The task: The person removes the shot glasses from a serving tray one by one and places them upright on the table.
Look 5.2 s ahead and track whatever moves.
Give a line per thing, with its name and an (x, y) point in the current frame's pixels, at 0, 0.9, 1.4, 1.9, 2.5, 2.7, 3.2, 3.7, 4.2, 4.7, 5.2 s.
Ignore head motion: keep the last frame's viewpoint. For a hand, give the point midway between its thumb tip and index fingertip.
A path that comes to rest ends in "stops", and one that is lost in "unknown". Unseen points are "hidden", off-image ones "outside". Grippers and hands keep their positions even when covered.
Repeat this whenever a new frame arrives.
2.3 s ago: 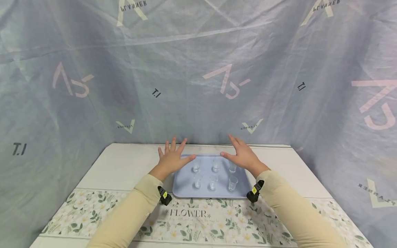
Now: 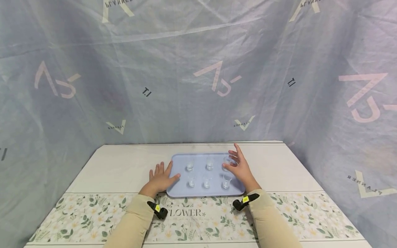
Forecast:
clear shot glass: (226, 165) (226, 165) (228, 164) (230, 161) (244, 158) (247, 158) (249, 161) (248, 162) stops
right hand: (230, 154) (229, 156) (229, 156) (233, 151) (247, 149) (251, 150) (252, 152) (251, 155) (251, 155) (251, 149) (248, 145)

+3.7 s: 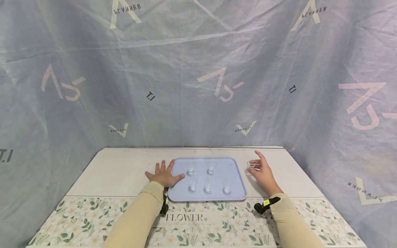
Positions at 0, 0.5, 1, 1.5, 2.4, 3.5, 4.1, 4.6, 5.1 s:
clear shot glass: (228, 187) (228, 187) (228, 187) (228, 187) (228, 187) (228, 187) (229, 186) (235, 180) (242, 170)
right hand: (253, 160) (253, 160) (253, 154) (249, 150) (237, 161) (229, 176) (229, 176) (237, 167) (245, 161)

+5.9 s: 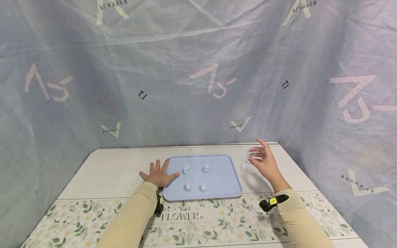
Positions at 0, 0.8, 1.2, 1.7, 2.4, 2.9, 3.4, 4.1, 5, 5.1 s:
clear shot glass: (251, 156) (260, 155) (259, 159) (260, 162) stops
right hand: (254, 148) (263, 147) (263, 150) (264, 154) (263, 156) (262, 157) (253, 144) (231, 146) (213, 156) (212, 156)

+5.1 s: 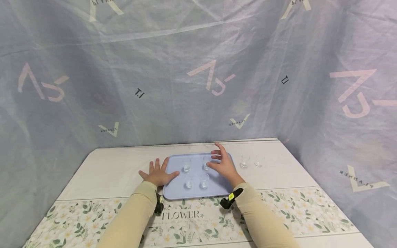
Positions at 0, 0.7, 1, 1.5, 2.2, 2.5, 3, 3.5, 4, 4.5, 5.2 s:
clear shot glass: (207, 163) (207, 163) (206, 164) (209, 162) (225, 164) (230, 165) (237, 167) (243, 170) (248, 171) stops
right hand: (211, 154) (208, 155) (208, 155) (210, 154) (226, 154) (231, 155) (239, 158) (245, 160) (252, 161) stops

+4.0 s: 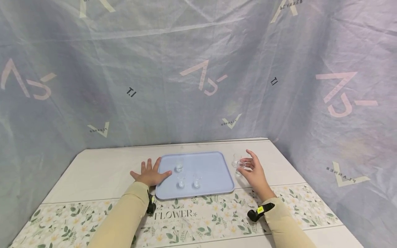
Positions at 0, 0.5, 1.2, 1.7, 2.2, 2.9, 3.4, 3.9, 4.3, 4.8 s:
right hand: (243, 159) (244, 160) (244, 160) (246, 152) (232, 151) (213, 158) (205, 163) (199, 169) stops

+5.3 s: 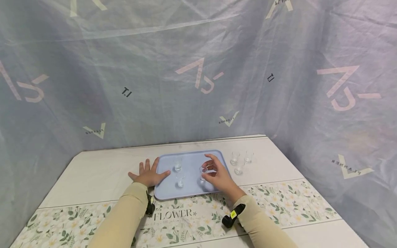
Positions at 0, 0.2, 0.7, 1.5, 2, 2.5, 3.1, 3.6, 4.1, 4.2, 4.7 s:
clear shot glass: (203, 175) (207, 173) (222, 168) (242, 160) (252, 161) (254, 162) (253, 164) stops
right hand: (204, 165) (208, 163) (223, 157) (243, 152) (256, 153) (258, 154) (256, 156) (256, 158) (257, 158) (257, 158) (256, 150)

